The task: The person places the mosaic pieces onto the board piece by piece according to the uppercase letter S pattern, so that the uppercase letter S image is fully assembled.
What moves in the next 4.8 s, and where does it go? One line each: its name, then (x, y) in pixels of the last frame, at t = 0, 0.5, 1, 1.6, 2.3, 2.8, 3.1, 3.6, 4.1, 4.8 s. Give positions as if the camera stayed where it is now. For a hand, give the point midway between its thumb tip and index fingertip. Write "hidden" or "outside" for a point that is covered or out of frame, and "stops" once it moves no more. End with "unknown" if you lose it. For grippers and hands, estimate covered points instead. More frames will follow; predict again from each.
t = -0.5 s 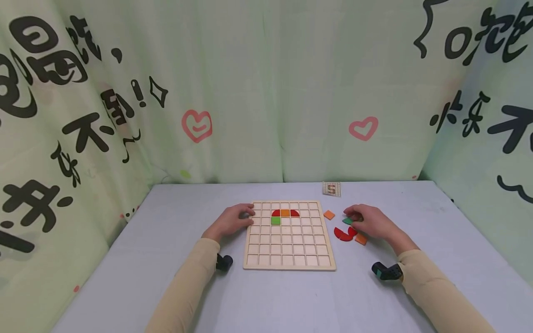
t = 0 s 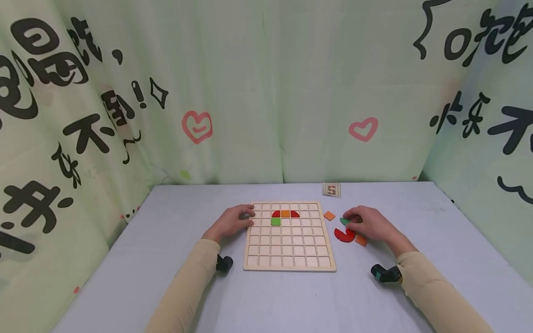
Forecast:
teal quarter-circle tile: (345, 221) (343, 219) (325, 219) (300, 227) (285, 230) (277, 231) stops
right hand: (350, 222) (348, 219) (331, 219) (307, 225) (291, 229) (284, 231) (282, 230) (282, 229) (282, 229) (306, 212)

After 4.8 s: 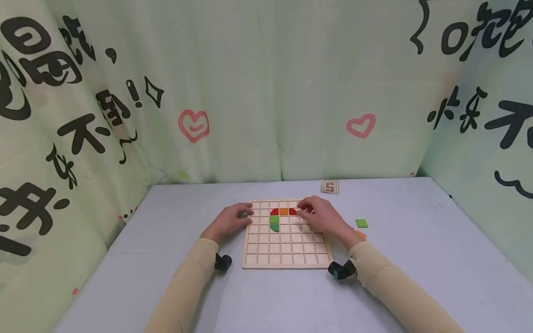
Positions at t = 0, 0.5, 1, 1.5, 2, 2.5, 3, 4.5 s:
orange square tile: (328, 213) (328, 213) (327, 213) (327, 214) (329, 215) (329, 215) (331, 213) (293, 226)
right hand: (304, 209) (335, 203) (337, 209) (332, 212) (333, 213) (333, 213) (334, 210) (297, 225)

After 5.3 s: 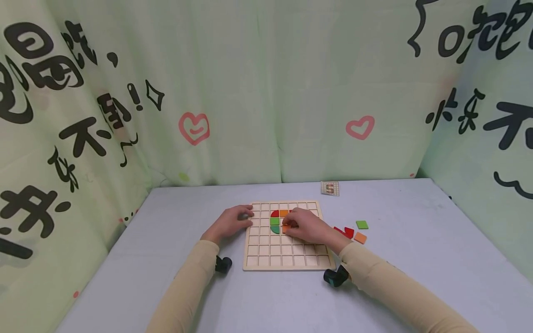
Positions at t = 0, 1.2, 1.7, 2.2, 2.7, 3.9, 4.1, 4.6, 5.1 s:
red quarter-circle tile: (349, 231) (349, 231) (349, 231) (349, 230) (348, 229) (347, 222) (346, 222) (342, 220) (325, 220)
right hand: (291, 228) (293, 228) (326, 222) (352, 230) (353, 231) (353, 219) (350, 223) (346, 222) (328, 220)

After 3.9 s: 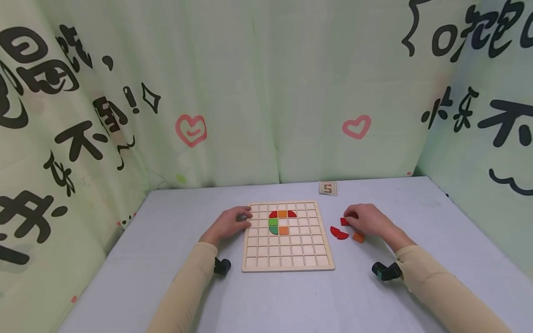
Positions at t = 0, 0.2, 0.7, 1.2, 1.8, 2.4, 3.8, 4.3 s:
red quarter-circle tile: (345, 221) (344, 221) (340, 219) (323, 220) (298, 227) (294, 230) stops
right hand: (351, 218) (348, 222) (344, 221) (326, 220) (302, 227) (299, 229) (326, 219) (361, 217)

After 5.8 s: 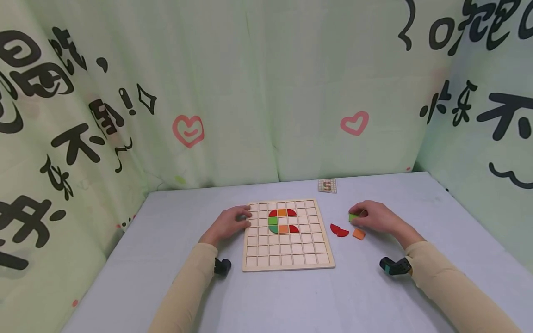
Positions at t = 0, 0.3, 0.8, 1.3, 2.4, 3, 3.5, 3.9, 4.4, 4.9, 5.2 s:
green square tile: (354, 217) (353, 217) (333, 214) (308, 232) (297, 238) stops
right hand: (356, 217) (354, 216) (335, 214) (312, 231) (301, 237) (301, 237) (310, 228) (341, 225) (345, 233) stops

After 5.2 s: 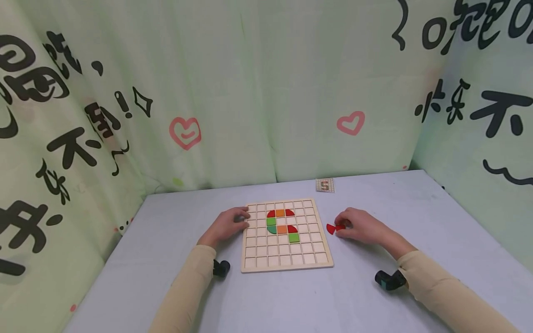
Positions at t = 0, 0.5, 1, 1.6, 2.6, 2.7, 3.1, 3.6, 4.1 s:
red quarter-circle tile: (340, 228) (340, 226) (319, 234) (298, 246) stops
right hand: (341, 229) (341, 227) (322, 234) (300, 247) (299, 246) (299, 246) (299, 247) (308, 237) (344, 226)

